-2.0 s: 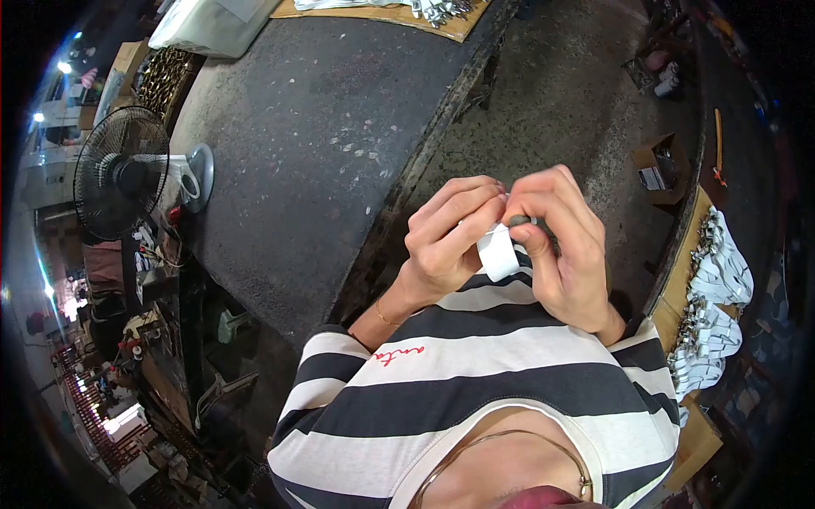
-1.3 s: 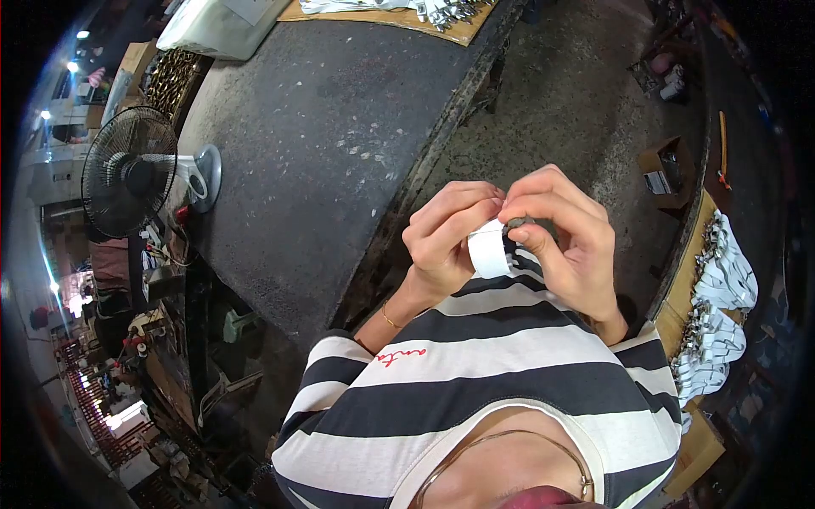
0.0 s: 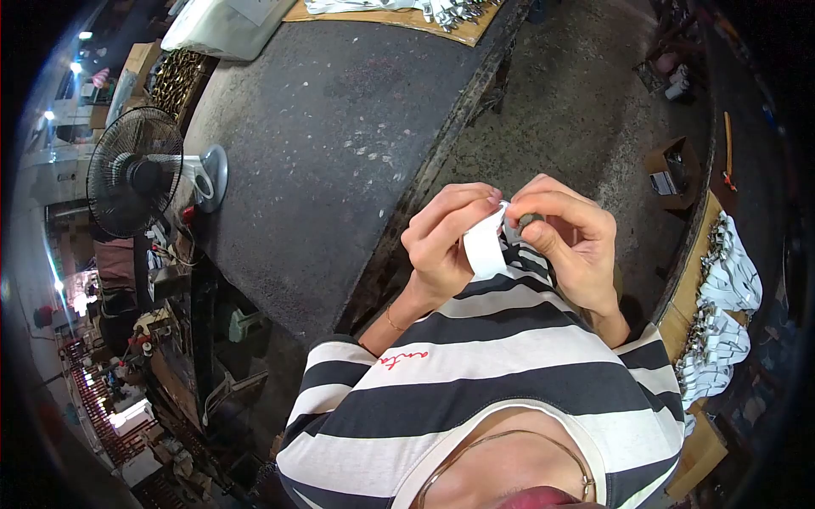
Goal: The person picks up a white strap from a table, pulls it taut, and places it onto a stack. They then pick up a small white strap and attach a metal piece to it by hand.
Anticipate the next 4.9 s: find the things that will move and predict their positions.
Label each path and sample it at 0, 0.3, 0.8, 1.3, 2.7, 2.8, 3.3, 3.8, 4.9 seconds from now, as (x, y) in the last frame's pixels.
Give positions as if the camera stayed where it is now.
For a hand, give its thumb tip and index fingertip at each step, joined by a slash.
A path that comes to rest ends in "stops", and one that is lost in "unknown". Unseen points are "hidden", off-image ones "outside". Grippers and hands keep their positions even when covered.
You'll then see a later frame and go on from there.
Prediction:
white strap with metal clip: (485, 242) (468, 203) (496, 176) (556, 186) (417, 263) (415, 266) (418, 282) (530, 274) (655, 233)
small dark metal blade: (527, 221) (524, 207) hidden hidden hidden (414, 270) (480, 258) (547, 245) hidden
left hand: (505, 220)/(493, 198) (492, 209)/(466, 183) (525, 258)/(508, 207) (519, 198)/(517, 188) (414, 259)/(407, 258) (407, 264)/(399, 265) (409, 278)/(405, 278) (502, 257)/(497, 258) (636, 209)/(640, 206)
right hand: (516, 239)/(505, 214) (516, 227)/(513, 194) (500, 155)/(506, 149) (583, 178)/(593, 165) (423, 259)/(424, 254) (411, 260)/(416, 254) (425, 290)/(422, 288) (539, 253)/(538, 235) (697, 211)/(688, 200)

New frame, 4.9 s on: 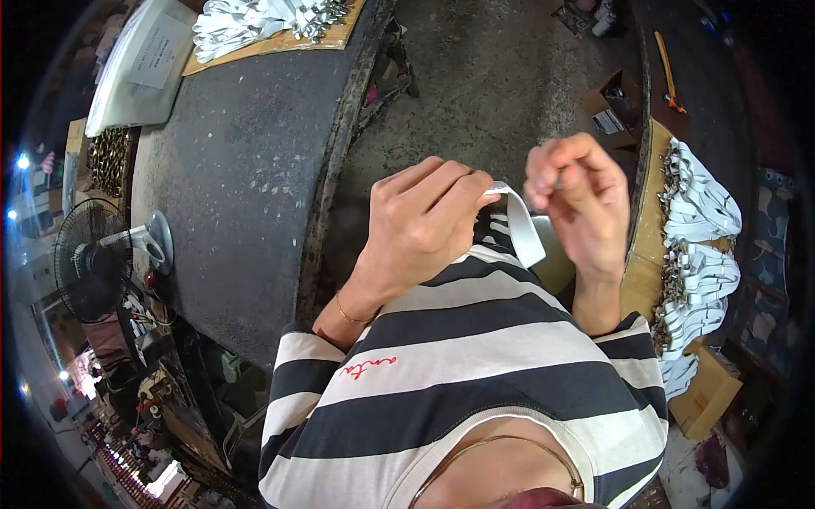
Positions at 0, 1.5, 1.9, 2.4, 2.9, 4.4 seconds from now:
white strap with metal clip: (517, 214) (531, 201) (475, 203) (425, 248) (394, 277) (289, 300)
left hand: (482, 190)/(481, 186) (518, 203)/(521, 197) (492, 210)/(476, 177) (396, 249)/(399, 209) (357, 263)/(389, 249) (293, 281)/(275, 268)
right hand: (569, 170)/(552, 157) (539, 200)/(545, 186) (518, 214)/(524, 197) (459, 213)/(462, 205) (386, 222)/(380, 199) (300, 306)/(281, 288)

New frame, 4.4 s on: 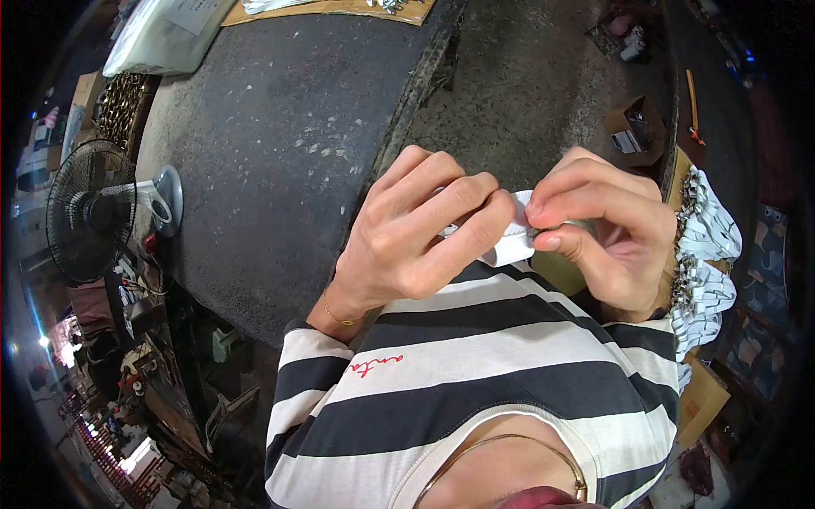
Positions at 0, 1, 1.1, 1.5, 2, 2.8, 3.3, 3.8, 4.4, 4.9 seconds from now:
white strap with metal clip: (512, 237) (494, 195) (493, 196) (489, 197) (481, 201) (397, 239) (323, 294) (271, 346) (329, 332) (441, 266)
small dark metal blade: (536, 233) (543, 159) (532, 176) (529, 177) (526, 179) (409, 234) (340, 269) (297, 342) (357, 326) (471, 252)
left hand: (492, 221)/(500, 198) (462, 179)/(471, 161) (463, 179)/(470, 161) (471, 186)/(471, 163) (449, 183)/(461, 172) (373, 222)/(376, 217) (328, 282)/(315, 269) (282, 367)/(270, 337) (336, 339)/(334, 317) (471, 239)/(458, 218)
right hand: (530, 244)/(536, 217) (527, 174)/(515, 175) (513, 192)/(510, 182) (496, 185)/(502, 174) (508, 191)/(503, 184) (406, 227)/(411, 222) (339, 281)/(326, 265) (306, 357)/(285, 336) (361, 339)/(344, 324) (464, 263)/(465, 238)

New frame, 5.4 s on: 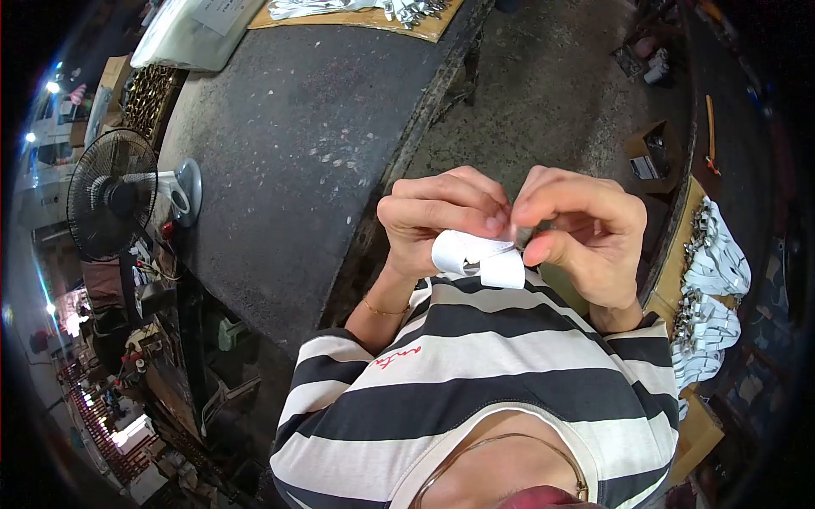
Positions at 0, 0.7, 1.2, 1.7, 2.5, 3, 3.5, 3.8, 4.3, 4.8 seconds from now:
white strap with metal clip: (479, 256) (500, 250) (465, 207) (506, 165) (470, 228) (461, 241) (442, 229) (428, 261) (370, 255) (439, 211)
small dark metal blade: (523, 237) (528, 231) (515, 201) (532, 218) (493, 218) (476, 235) (461, 209) (444, 252) (374, 240) (429, 195)
left hand: (491, 266)/(493, 229) (517, 247)/(508, 218) (461, 186)/(456, 165) (482, 188)/(492, 150) (450, 203)/(457, 194) (434, 205)/(448, 202) (408, 201)/(420, 194) (402, 224)/(412, 221) (359, 231)/(354, 226) (426, 213)/(425, 205)
right hand: (521, 249)/(517, 217) (532, 237)/(535, 224) (520, 200)/(515, 186) (531, 231)/(528, 200) (494, 224)/(493, 209) (488, 244)/(491, 233) (462, 212)/(468, 208) (447, 254)/(453, 247) (384, 237)/(374, 236) (429, 194)/(431, 191)

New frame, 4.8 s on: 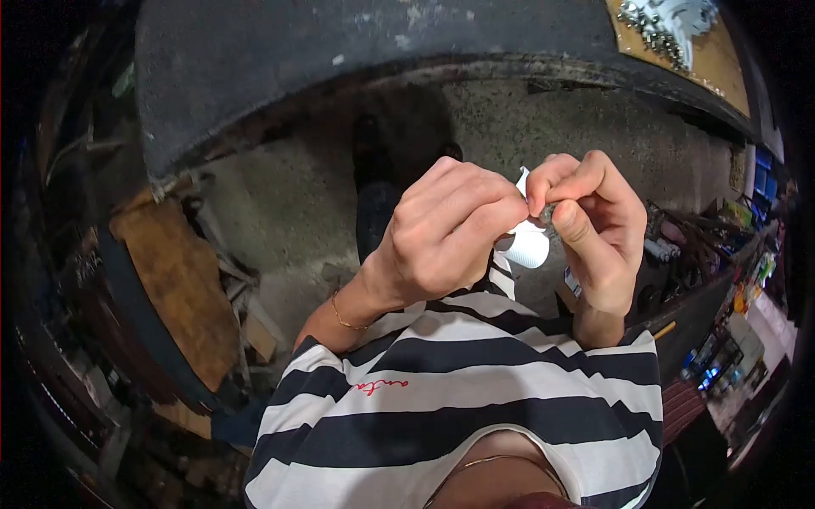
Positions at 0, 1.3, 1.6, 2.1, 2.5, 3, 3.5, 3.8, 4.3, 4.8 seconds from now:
white strap with metal clip: (526, 241) (478, 407) (480, 392) (473, 367) (469, 368) (466, 370) (474, 371) (476, 367) (471, 348) (471, 336)
small dark metal blade: (549, 214) (495, 420) (490, 404) (480, 376) (484, 375) (490, 375) (495, 374) (487, 368) (478, 352) (476, 341)
left hand: (491, 203)/(513, 203) (470, 397)/(472, 411) (472, 375)/(476, 386) (462, 357)/(465, 365) (461, 350)/(465, 357) (461, 364)/(462, 369) (480, 368)/(474, 371) (478, 361)/(474, 365) (467, 338)/(469, 343) (460, 329)/(467, 332)
right hand: (556, 218)/(554, 212) (495, 419)/(496, 420) (490, 391)/(490, 398) (478, 379)/(484, 373) (470, 371)/(473, 371) (489, 371)/(490, 369) (491, 374)/(496, 372) (487, 367)/(489, 369) (477, 352)/(481, 351) (477, 341)/(481, 339)

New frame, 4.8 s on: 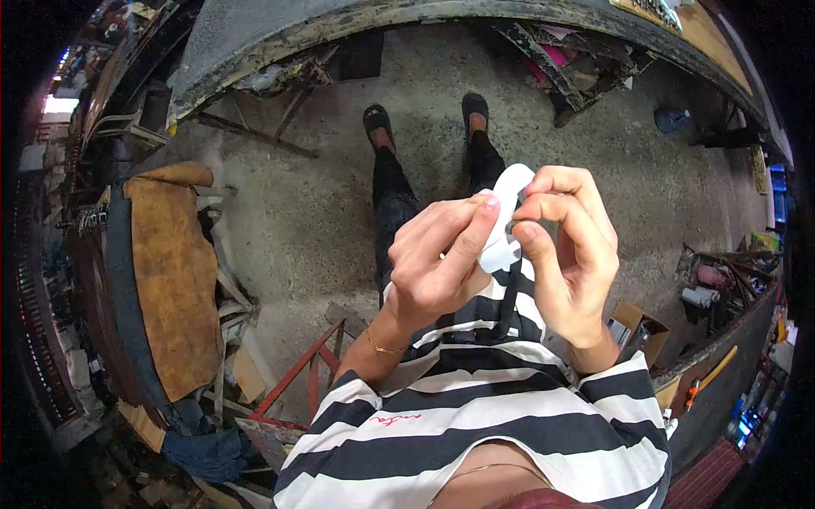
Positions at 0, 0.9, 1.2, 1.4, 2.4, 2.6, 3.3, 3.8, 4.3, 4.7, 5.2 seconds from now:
white strap with metal clip: (503, 219) (516, 230) (513, 232) (521, 237) (501, 241) (511, 236) (503, 248) (519, 242) (521, 243) (521, 242) (508, 242)
small dark metal blade: (514, 224) (532, 221) (523, 252) (540, 227) (522, 243) (524, 235) (524, 249) (539, 241) (532, 246) (534, 239) (524, 236)
left hand: (481, 235)/(494, 195) (490, 247)/(512, 209) (492, 246)/(511, 208) (495, 252)/(514, 218) (485, 251)/(497, 218) (496, 247)/(506, 219) (502, 247)/(502, 225) (509, 245)/(515, 214) (508, 244)/(520, 214) (505, 242)/(520, 213) (496, 241)/(510, 211)
right hand: (517, 224)/(524, 214) (537, 223)/(542, 216) (523, 253)/(531, 243) (541, 233)/(547, 223) (530, 241)/(534, 232) (530, 236)/(532, 223) (534, 245)/(539, 232) (537, 245)/(540, 231) (535, 235)/(542, 225) (533, 233)/(541, 224) (524, 236)/(529, 226)

